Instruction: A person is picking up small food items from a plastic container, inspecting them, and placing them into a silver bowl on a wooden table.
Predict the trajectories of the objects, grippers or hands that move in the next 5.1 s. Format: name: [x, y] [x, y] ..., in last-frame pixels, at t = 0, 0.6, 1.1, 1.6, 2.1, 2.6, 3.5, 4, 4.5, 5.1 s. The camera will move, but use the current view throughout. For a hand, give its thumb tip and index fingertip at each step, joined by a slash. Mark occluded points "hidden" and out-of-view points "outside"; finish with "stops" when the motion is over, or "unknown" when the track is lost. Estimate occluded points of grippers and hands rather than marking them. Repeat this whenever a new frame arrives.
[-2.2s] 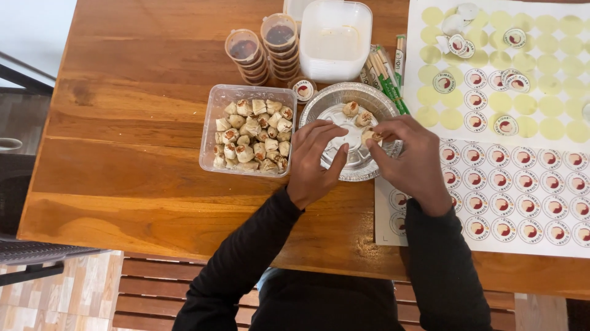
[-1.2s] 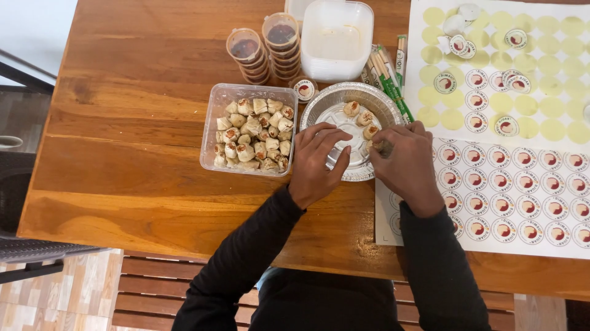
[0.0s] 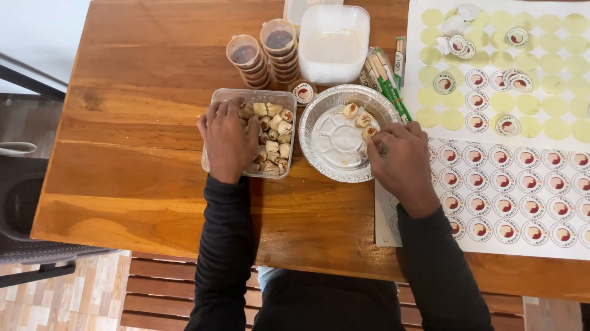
small beige dumpling: hidden hidden [252, 104] [357, 134] [357, 138] [352, 143] stops
left hand: [252, 122]/[241, 101] [245, 120]/[242, 101] [245, 109]/[250, 96] [359, 140]/[361, 126] [355, 150]/[347, 132] [354, 150]/[345, 136] stops
right hand: [369, 140]/[373, 142] [367, 139]/[371, 142] [365, 137]/[367, 136] [353, 143]/[363, 119] [362, 142]/[360, 125] [359, 145]/[352, 132] [360, 147]/[359, 137] [361, 148]/[361, 137] [360, 145]/[361, 127] [365, 140]/[360, 132]

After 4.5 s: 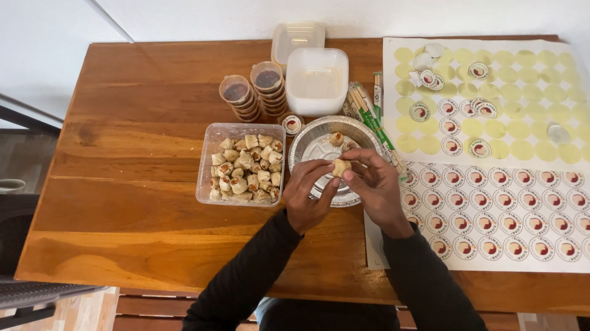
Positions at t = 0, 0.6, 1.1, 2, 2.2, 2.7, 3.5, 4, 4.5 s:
left hand: [338, 176]/[333, 167] [339, 178]/[334, 166] [335, 176]/[335, 165] [325, 175]/[331, 162] [330, 174]/[333, 165] [332, 173]/[335, 166] stops

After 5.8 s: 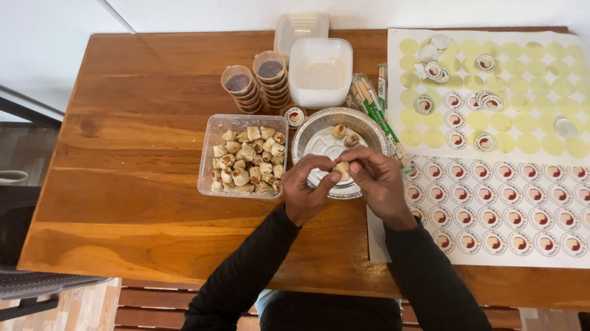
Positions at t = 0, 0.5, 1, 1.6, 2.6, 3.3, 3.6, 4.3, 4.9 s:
left hand: [340, 170]/[333, 164] [337, 166]/[332, 165] [333, 161]/[331, 162] [331, 159]/[330, 160] [350, 173]/[334, 164] [339, 166]/[333, 163] [335, 164]/[334, 162] [351, 172]/[330, 152] [342, 170]/[342, 154]
right hand: [352, 163]/[343, 159] [349, 165]/[340, 160] [339, 172]/[337, 156] [347, 165]/[335, 154] [347, 160]/[336, 157] [345, 162]/[336, 159] [347, 161]/[337, 158] [355, 157]/[350, 151] [350, 161]/[345, 151]

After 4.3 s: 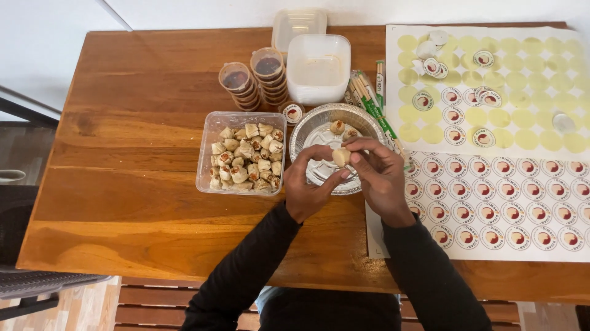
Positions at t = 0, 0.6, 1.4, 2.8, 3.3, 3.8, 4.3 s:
left hand: [350, 169]/[328, 149] [340, 167]/[340, 150] [335, 161]/[334, 154] [330, 160]/[333, 154] [329, 160]/[333, 153] [331, 160]/[334, 154] [337, 163]/[333, 154]
right hand: [353, 154]/[348, 148] [348, 158]/[344, 148] [335, 166]/[345, 147] [348, 157]/[348, 146] stops

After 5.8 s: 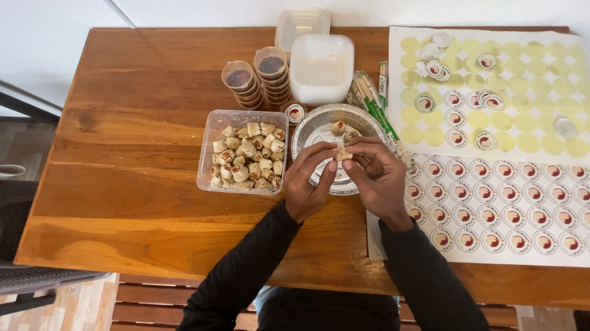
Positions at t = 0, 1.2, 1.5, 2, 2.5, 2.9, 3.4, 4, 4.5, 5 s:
small beige dumpling: [344, 154] [342, 155] [341, 154] [342, 154] [336, 162] [339, 163] [338, 161] [332, 165] [331, 166] [337, 161]
left hand: [332, 161]/[338, 149] [337, 163]/[333, 162] [337, 162]/[334, 162] [335, 162]/[333, 161] [323, 155]/[327, 151] stops
right hand: [344, 161]/[346, 149] [347, 162]/[349, 149] [345, 162]/[348, 149] [348, 160]/[349, 149] [345, 165]/[344, 154] [348, 164]/[347, 152] [347, 163]/[346, 153] [338, 170]/[338, 159] [337, 169]/[336, 160] [342, 166]/[342, 147]

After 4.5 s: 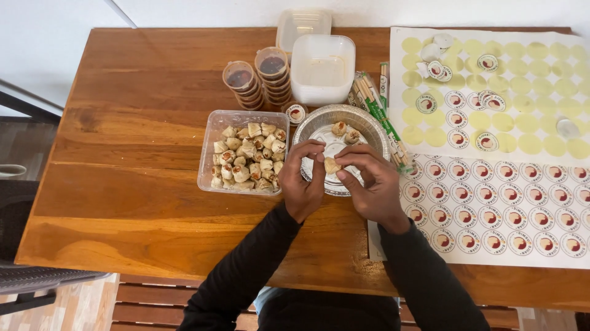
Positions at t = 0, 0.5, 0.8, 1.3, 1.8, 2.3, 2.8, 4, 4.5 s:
small beige dumpling: [332, 165] [338, 160] [344, 157] [342, 160] [337, 157] [345, 163] [344, 165] [336, 158] [340, 166]
left hand: [318, 151]/[323, 150] [321, 153]/[325, 150] [332, 159]/[333, 153] [345, 168]/[337, 151] [335, 164]/[330, 154] [334, 164]/[335, 158] [334, 164]/[335, 157] [332, 164]/[329, 148] [330, 163]/[332, 153]
right hand: [338, 169]/[337, 160] [343, 166]/[343, 147] [351, 160]/[347, 147] [350, 161]/[345, 150] [343, 168]/[340, 153] [354, 162]/[343, 152] [357, 158]/[343, 153] [346, 166]/[344, 144] [349, 167]/[342, 152]

